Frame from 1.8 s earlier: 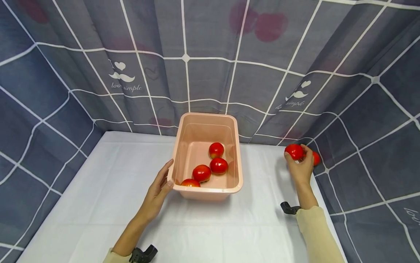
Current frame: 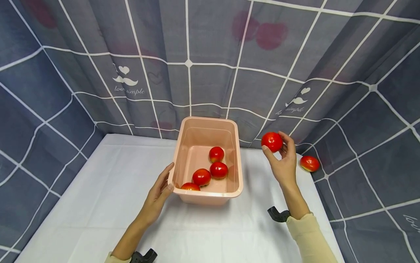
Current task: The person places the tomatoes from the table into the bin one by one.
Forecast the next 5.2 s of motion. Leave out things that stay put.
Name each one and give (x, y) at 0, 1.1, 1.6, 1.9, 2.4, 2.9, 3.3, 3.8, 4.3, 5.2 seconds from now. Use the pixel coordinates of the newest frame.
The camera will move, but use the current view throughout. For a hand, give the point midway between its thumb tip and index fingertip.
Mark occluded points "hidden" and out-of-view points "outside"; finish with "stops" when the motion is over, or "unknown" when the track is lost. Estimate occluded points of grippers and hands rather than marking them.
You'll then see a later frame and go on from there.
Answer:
round red tomato: (272, 142) (231, 141) (221, 147) (197, 154) stops
right hand: (272, 140) (230, 140) (225, 141) (228, 141) (231, 142) (242, 142) (262, 143) (285, 146) (303, 154) (310, 160)

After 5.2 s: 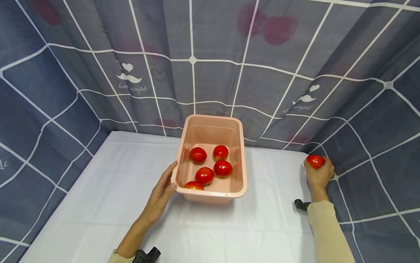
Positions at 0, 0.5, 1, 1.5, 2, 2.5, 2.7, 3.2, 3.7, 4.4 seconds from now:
oval red tomato: (316, 161) (314, 162) (314, 161) (311, 154) (312, 149) (310, 148) (307, 148) (285, 144) (261, 140) (235, 137)
right hand: (317, 160) (316, 161) (317, 160) (312, 152) (313, 148) (312, 147) (308, 147) (286, 143) (262, 140) (234, 137)

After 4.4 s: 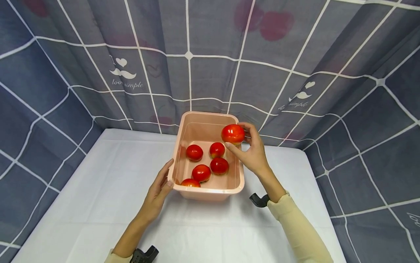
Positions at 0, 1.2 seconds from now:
oval red tomato: (233, 134) (216, 142)
right hand: (231, 134) (211, 142)

